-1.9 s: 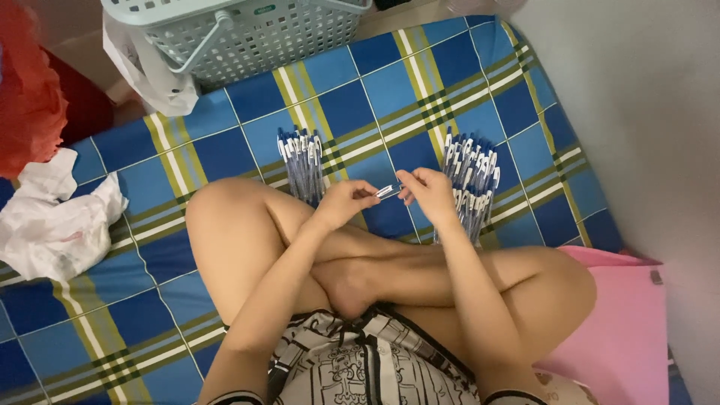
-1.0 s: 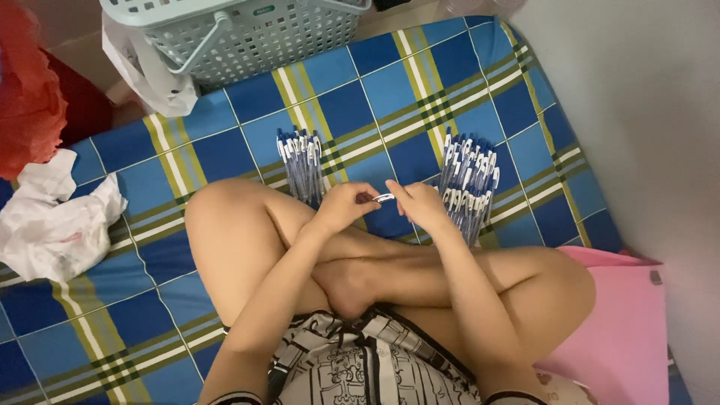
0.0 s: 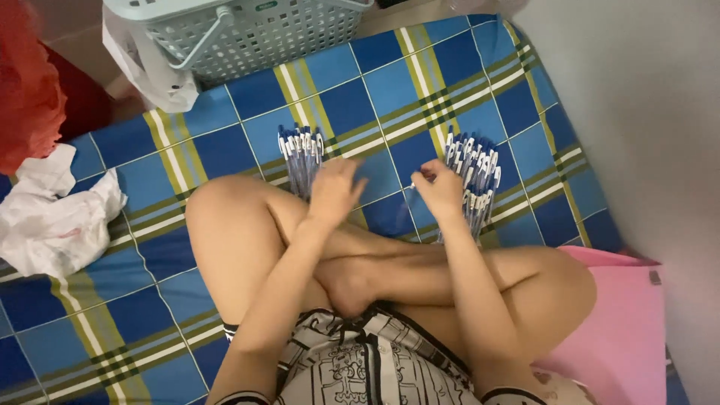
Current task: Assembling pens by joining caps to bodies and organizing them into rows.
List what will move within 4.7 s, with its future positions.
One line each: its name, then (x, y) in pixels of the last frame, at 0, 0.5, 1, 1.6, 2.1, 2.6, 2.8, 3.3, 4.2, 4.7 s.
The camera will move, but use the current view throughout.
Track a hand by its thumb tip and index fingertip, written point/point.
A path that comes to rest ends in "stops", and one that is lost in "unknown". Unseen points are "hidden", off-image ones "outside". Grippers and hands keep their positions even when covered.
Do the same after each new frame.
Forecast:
clear pen with white clip: (403, 189) (389, 181) (385, 183) (381, 182) (388, 174) (372, 163) (360, 163) (356, 184) (372, 181) (376, 188)
left hand: (365, 182)/(361, 164) (388, 193)/(394, 178) (381, 187)/(387, 181) (378, 185)/(384, 181) (375, 172)/(380, 174) (360, 164)/(366, 161) (355, 167)/(360, 159) (356, 177)/(360, 162) (368, 188)/(371, 180) (373, 195)/(378, 186)
right hand: (417, 174)/(421, 171) (413, 163)/(406, 162) (456, 147)/(445, 146) (459, 144)/(450, 144) (412, 160)/(397, 169) (412, 170)/(409, 164) (420, 161)/(417, 158) (427, 154)/(421, 162) (413, 162)/(394, 162) (407, 165)/(399, 161)

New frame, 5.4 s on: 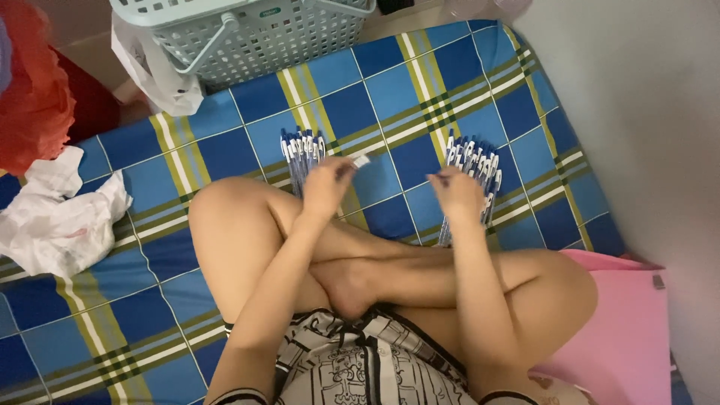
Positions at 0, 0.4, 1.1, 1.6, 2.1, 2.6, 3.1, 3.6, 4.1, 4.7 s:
clear pen with white clip: (351, 166) (299, 153) hidden hidden hidden hidden hidden hidden hidden hidden
clear pen with white clip: hidden (453, 187) (391, 199) (392, 194) (389, 192) (389, 194) (388, 177) (370, 164) (363, 181) (378, 187)
left hand: (353, 172)/(355, 165) (309, 155)/(292, 144) (399, 207)/(398, 191) (388, 202)/(395, 194) (385, 198)/(392, 190) (385, 201)/(392, 194) (376, 170)/(382, 173) (361, 164)/(367, 160) (362, 183)/(372, 182) (373, 190)/(378, 186)
right hand: (426, 176)/(435, 179) (443, 187)/(452, 185) (405, 174)/(409, 174) (452, 148)/(448, 151) (451, 150)/(454, 153) (462, 146)/(460, 149) (409, 163)/(394, 173) (407, 178)/(405, 172) (434, 156)/(427, 163) (435, 152)/(424, 163)

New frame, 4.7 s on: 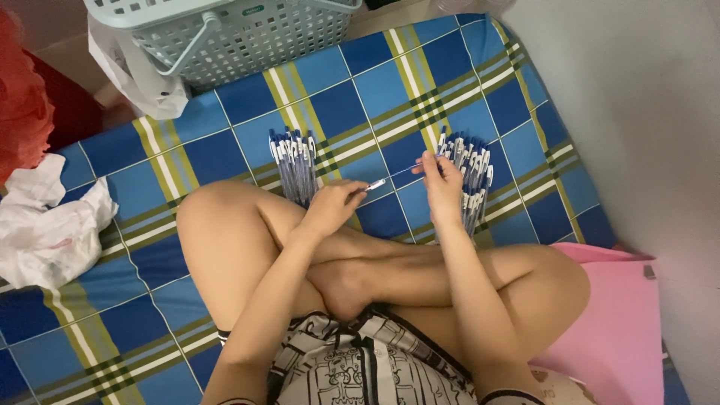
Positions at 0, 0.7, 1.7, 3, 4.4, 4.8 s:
clear pen with white clip: (369, 187) (370, 189) (371, 192) (330, 163) stops
clear pen with white clip: hidden hidden hidden (388, 193) (379, 185) (367, 170)
left hand: (365, 191)/(369, 186) (365, 193)/(370, 188) (366, 194)/(371, 189) (380, 191)/(376, 177) (369, 179)/(377, 178) (355, 168)/(365, 168)
right hand: (426, 151)/(415, 162) (413, 161)/(401, 159) (389, 178)/(395, 210) (405, 172)/(410, 168) (390, 169)/(380, 184) (395, 179)/(387, 173)

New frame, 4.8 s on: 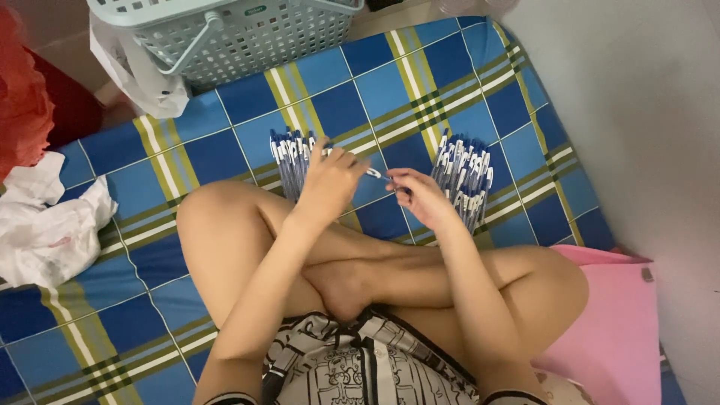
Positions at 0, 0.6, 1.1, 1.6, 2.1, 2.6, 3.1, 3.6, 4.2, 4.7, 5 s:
clear pen with white clip: (367, 170) (335, 167) (345, 175) (352, 182) (356, 184) (367, 190) (361, 184) (313, 159) hidden hidden hidden
clear pen with white clip: hidden hidden hidden hidden hidden hidden hidden (454, 185) (385, 200) (380, 187) (378, 190)
left hand: (355, 168)/(365, 168) (336, 174)/(340, 159) (348, 178)/(350, 167) (350, 186)/(358, 177) (356, 190)/(363, 180) (365, 198)/(372, 186) (361, 191)/(363, 182) (328, 165)/(316, 154) (378, 185)/(376, 177) (373, 191)/(384, 183) (381, 191)/(385, 183)
right hand: (395, 179)/(387, 173) (417, 161)/(408, 164) (423, 156)/(413, 169) (417, 156)/(407, 169) (414, 165)/(401, 159) (391, 174)/(386, 171) (403, 177)/(412, 183) (445, 193)/(449, 193) (406, 174)/(402, 172) (406, 170)/(397, 167) (431, 151)/(424, 155)

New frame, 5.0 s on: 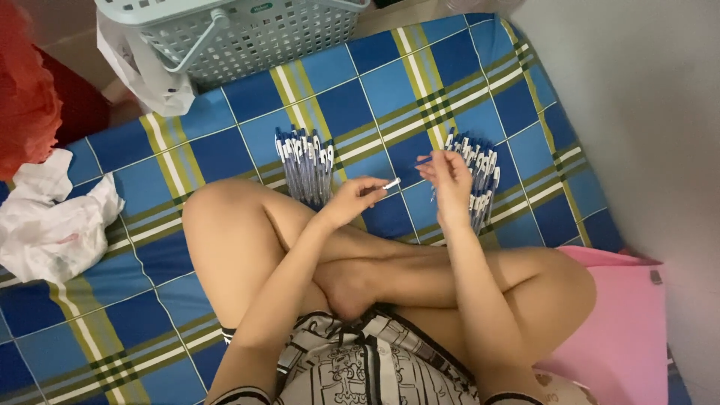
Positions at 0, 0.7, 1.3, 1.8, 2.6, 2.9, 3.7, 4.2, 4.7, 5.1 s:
clear pen with white clip: (384, 188) (379, 176) (352, 159) (356, 185) (359, 176) (363, 182) (371, 185) stops
left hand: (386, 190)/(391, 182) (370, 169)/(377, 170) (346, 161)/(355, 155) (357, 178)/(361, 159) (356, 179)/(364, 172) (360, 186)/(368, 178) (370, 191)/(378, 181) (368, 190)/(375, 180) stops
right hand: (438, 149)/(431, 154) (391, 195)/(381, 180) (396, 177)/(394, 175) (415, 164)/(409, 165) (410, 180)/(402, 175) (420, 171)/(399, 165) (397, 172)/(387, 166) (406, 167)/(396, 163) (396, 174)/(392, 180) (397, 180)/(392, 181)

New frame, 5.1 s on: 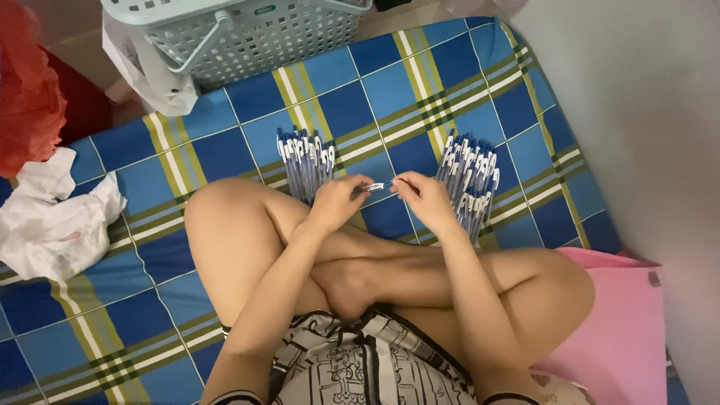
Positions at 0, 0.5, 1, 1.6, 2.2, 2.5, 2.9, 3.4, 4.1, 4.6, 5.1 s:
clear pen with white clip: (369, 188) (370, 187) (366, 179) (320, 159) hidden hidden hidden hidden hidden hidden hidden
clear pen with white clip: hidden hidden hidden (471, 188) (391, 193) (389, 196) (377, 181) (378, 173) (352, 175) (364, 180) (367, 187)
left hand: (367, 193)/(373, 186) (368, 192)/(374, 184) (365, 185)/(368, 178) (331, 159)/(322, 150) (396, 200)/(398, 193) (394, 202)/(394, 194) (375, 185)/(383, 177) (371, 165)/(379, 167) (360, 180)/(357, 163) (363, 186)/(372, 171) (367, 191)/(372, 181)
right hand: (397, 181)/(392, 182) (397, 181)/(397, 190) (413, 169)/(417, 189) (463, 188)/(468, 187) (400, 174)/(405, 175) (429, 155)/(429, 159) (391, 175)/(387, 184) (393, 183)/(385, 177) (420, 163)/(417, 168) (426, 157)/(414, 164) (408, 165)/(404, 175)

